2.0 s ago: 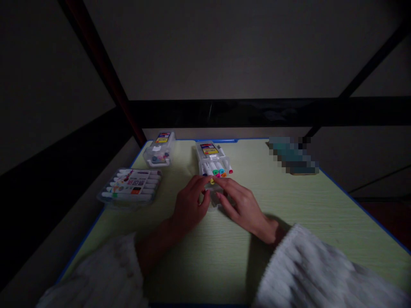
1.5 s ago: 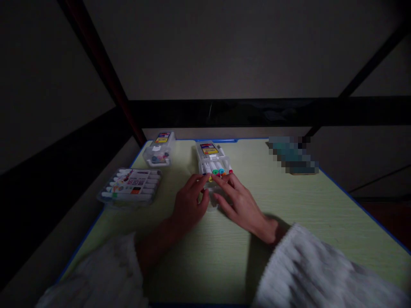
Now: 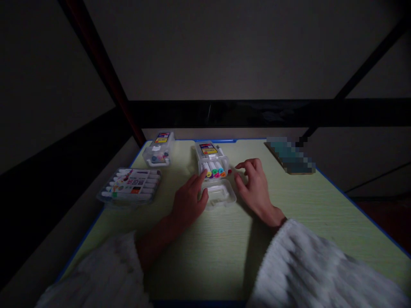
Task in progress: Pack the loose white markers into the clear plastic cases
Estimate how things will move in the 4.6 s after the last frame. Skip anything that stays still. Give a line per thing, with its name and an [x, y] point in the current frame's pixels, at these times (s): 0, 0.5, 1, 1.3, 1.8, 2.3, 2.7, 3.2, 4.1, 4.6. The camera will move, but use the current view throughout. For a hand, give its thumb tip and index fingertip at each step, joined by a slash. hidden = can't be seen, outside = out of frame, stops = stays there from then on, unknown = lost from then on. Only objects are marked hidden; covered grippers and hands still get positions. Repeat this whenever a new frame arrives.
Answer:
right hand: [237, 174]/[234, 170] [231, 181]/[226, 171] [231, 181]/[228, 173] [233, 179]/[232, 178] [234, 181]/[234, 179] [235, 177]/[235, 176] [235, 176]/[237, 175] [237, 174]/[240, 175] [237, 177]/[242, 181] [235, 178]/[240, 183]

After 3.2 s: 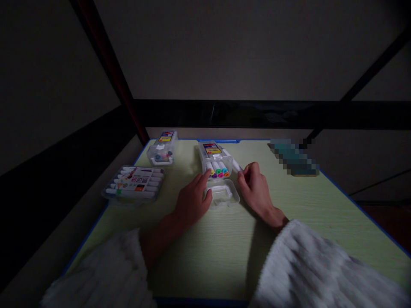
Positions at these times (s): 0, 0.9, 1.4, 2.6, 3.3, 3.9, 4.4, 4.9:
white marker with red end: [232, 161] [232, 156] [230, 156] [226, 159] [222, 165] [221, 180] [232, 189] [232, 187]
left hand: [208, 190]/[212, 171] [208, 190]/[212, 171] [208, 190]/[213, 171] [209, 191]/[213, 171] [211, 192]/[214, 168] [210, 191]/[211, 166] [211, 193]/[222, 176] [212, 193]/[224, 175]
right hand: [241, 175]/[244, 176] [241, 177]/[246, 181] [238, 178]/[243, 183] [235, 180]/[240, 186] [233, 186]/[239, 193] [232, 200]/[238, 206] [241, 212]/[241, 216] [239, 206]/[236, 210]

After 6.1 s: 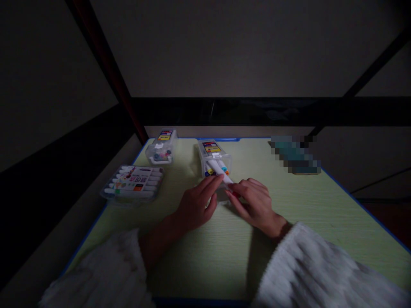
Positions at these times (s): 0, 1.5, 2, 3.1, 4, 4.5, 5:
white marker with red end: [221, 175] [219, 171] [217, 168] [215, 164] stops
left hand: [215, 194]/[225, 176] [214, 194]/[224, 174] [214, 194]/[223, 174] [211, 191]/[220, 171] [210, 191]/[216, 169] stops
right hand: [227, 194]/[226, 194] [227, 190]/[224, 180] [227, 187]/[224, 176] [226, 183]/[218, 170] [223, 185]/[217, 172] stops

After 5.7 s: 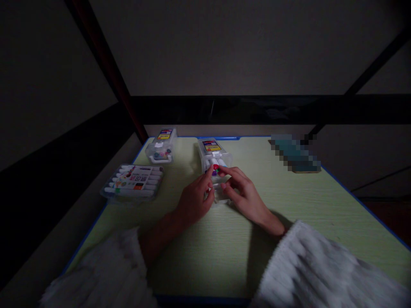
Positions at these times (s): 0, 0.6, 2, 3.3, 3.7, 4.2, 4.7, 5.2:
left hand: [212, 190]/[216, 166] [212, 191]/[215, 179] [222, 204]/[215, 210] [222, 199]/[216, 207] stops
right hand: [223, 185]/[215, 168] [223, 185]/[218, 176] [219, 189]/[231, 202] [221, 187]/[230, 200] [221, 188]/[229, 200] stops

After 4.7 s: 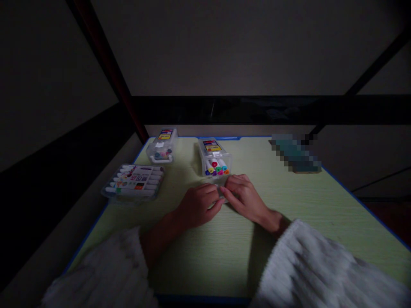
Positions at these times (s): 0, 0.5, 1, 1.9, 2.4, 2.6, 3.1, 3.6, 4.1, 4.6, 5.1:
left hand: [223, 199]/[216, 207] [222, 199]/[217, 207] [222, 199]/[216, 208] [222, 195]/[216, 203] [217, 189]/[215, 192] [217, 189]/[216, 187] [223, 194]/[218, 183] [219, 191]/[217, 181] [218, 189]/[217, 178] [217, 188]/[217, 177] [215, 186]/[216, 176]
right hand: [221, 189]/[227, 200] [220, 189]/[227, 201] [221, 189]/[227, 201] [223, 193]/[228, 195] [224, 196]/[224, 185] [224, 194]/[224, 182] [225, 195]/[224, 182] [226, 194]/[224, 181] [225, 193]/[221, 174] [224, 189]/[224, 164] [225, 186]/[224, 166]

